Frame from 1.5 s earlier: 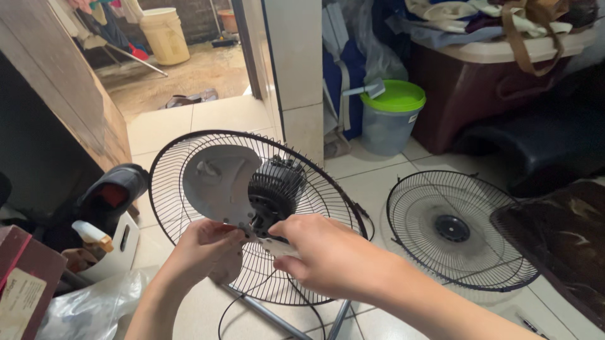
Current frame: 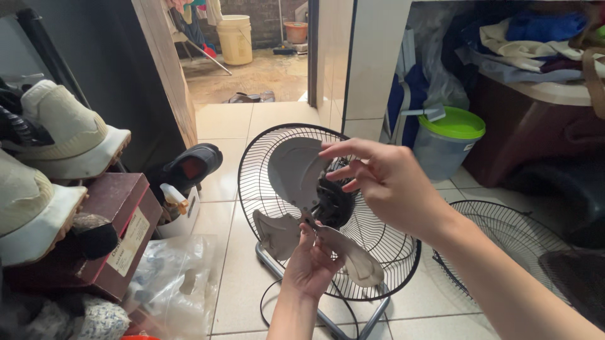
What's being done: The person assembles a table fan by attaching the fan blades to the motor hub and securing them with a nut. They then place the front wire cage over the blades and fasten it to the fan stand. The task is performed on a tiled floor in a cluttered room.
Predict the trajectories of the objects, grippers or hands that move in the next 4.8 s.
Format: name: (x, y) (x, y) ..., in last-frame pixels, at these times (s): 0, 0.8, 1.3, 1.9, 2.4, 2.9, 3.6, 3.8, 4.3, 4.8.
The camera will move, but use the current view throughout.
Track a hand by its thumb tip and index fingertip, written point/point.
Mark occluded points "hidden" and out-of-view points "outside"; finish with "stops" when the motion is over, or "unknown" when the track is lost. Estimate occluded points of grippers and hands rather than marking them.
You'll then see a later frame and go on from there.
three-blade metal fan propeller: (307, 219) (315, 225) (316, 216) (311, 215) (313, 214) (314, 212) (317, 210) (319, 212) (317, 210) (321, 205)
left hand: (305, 225)/(311, 224) (309, 221)/(308, 215) (315, 215)/(321, 212) (314, 222)/(304, 220) (307, 219)/(304, 213) (306, 211)/(307, 204) (311, 204)/(316, 203) (312, 209)/(318, 204) (313, 205)/(305, 204) (318, 211)/(313, 204)
right hand: (359, 174)/(324, 156) (371, 172)/(365, 151) (363, 195)/(369, 173) (362, 191)/(354, 168) (363, 246)/(376, 249) (360, 266)/(362, 260) (341, 260)/(350, 266) (341, 260)/(350, 264) (347, 252)/(352, 242) (363, 218)/(356, 212)

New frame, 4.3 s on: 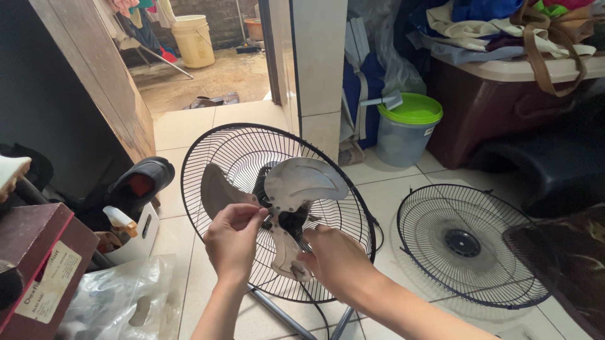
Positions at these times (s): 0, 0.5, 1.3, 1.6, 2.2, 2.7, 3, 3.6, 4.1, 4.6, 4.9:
three-blade metal fan propeller: (269, 216) (273, 210) (264, 195) (268, 201) stops
fan body with rear wire cage and stand: (278, 213) (276, 210) (269, 198) (330, 246) stops
left hand: (263, 212)/(256, 212) (269, 218)/(264, 211) (260, 203)/(257, 195) (287, 190)/(259, 176) (562, 275)/(536, 235) outside/(595, 282) (574, 325)/(548, 296) outside/(509, 326) outside/(514, 326) (540, 337)/(520, 313) (538, 325)/(516, 299)
right hand: (302, 258)/(308, 246) (304, 224)/(300, 217) (388, 186)/(370, 178) (473, 165)/(447, 151) outside outside outside outside outside (568, 328)/(574, 327) (562, 293)/(566, 291)

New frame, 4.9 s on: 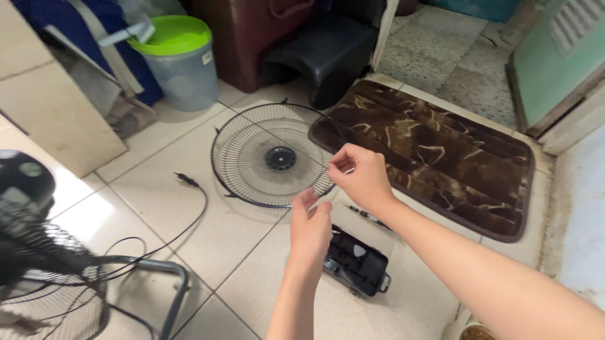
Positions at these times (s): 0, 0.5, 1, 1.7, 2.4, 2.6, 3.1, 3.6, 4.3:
fan body with rear wire cage and stand: (40, 269) (40, 269) (40, 269) (40, 269) outside outside outside outside outside
small metal screw: (330, 167) (154, 101) outside outside hidden hidden hidden hidden hidden
left hand: (326, 202)/(311, 188) (114, 140)/(121, 109) outside outside outside outside outside outside outside
right hand: (330, 166)/(332, 163) (161, 93)/(164, 83) outside outside outside outside outside outside outside

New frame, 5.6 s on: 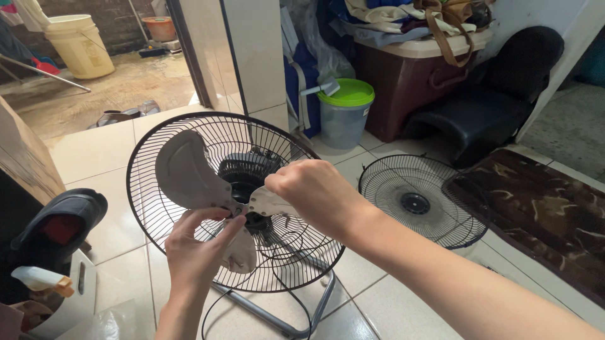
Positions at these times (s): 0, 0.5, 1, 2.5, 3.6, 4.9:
left hand: (238, 218)/(227, 211) (226, 204)/(227, 204) (244, 219)/(237, 205) (225, 217)/(224, 208) (224, 224)/(231, 221) (232, 216)/(242, 213)
right hand: (290, 186)/(283, 190) (288, 182)/(279, 187) (277, 184)/(271, 185) (267, 223)/(265, 217) (271, 176)/(278, 162) (262, 199)/(258, 194)

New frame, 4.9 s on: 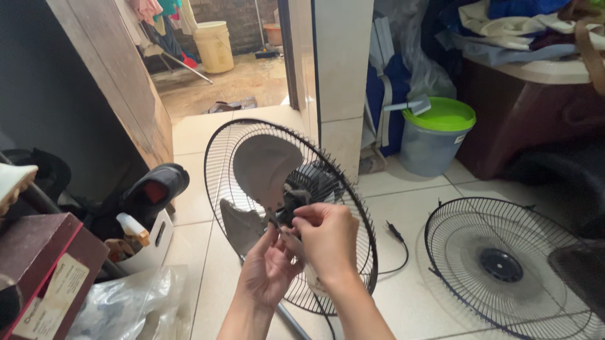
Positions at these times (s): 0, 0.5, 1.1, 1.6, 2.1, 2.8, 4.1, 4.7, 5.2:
small metal screw: (291, 216) (281, 217) (275, 220) (277, 220) (275, 221) (278, 224) hidden hidden hidden
right hand: (298, 217)/(297, 211) (289, 219)/(283, 214) (279, 222)/(282, 217) (281, 223)/(280, 218) (278, 225)/(281, 218) (282, 224)/(282, 222) (278, 224)/(279, 225) (282, 218)/(285, 224) (283, 223)/(287, 228)

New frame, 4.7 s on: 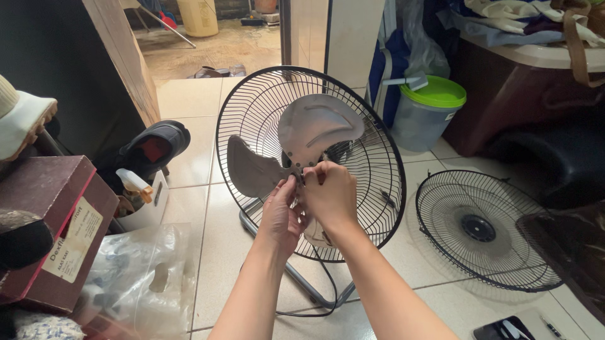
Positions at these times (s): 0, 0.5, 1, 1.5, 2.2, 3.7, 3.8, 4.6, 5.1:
fan body with rear wire cage and stand: (311, 164) (311, 164) (311, 164) (311, 164) (310, 166) (362, 246) stops
black and silver screwdriver: (554, 331) (554, 331) (554, 331) (554, 331) (554, 331) (554, 331) (554, 331) (584, 330) (506, 260)
left hand: (291, 178)/(291, 179) (291, 179)/(290, 180) (292, 178)/(291, 179) (291, 180)/(290, 178) (290, 178)/(289, 179) (580, 319)/(548, 285) (573, 320)/(543, 286) (522, 295)/(504, 280) (481, 225)/(476, 214)
right hand: (307, 168)/(308, 175) (306, 173)/(309, 179) (307, 170)/(309, 178) (306, 170)/(311, 177) (314, 176)/(316, 174) outside outside outside (570, 284)/(562, 275)

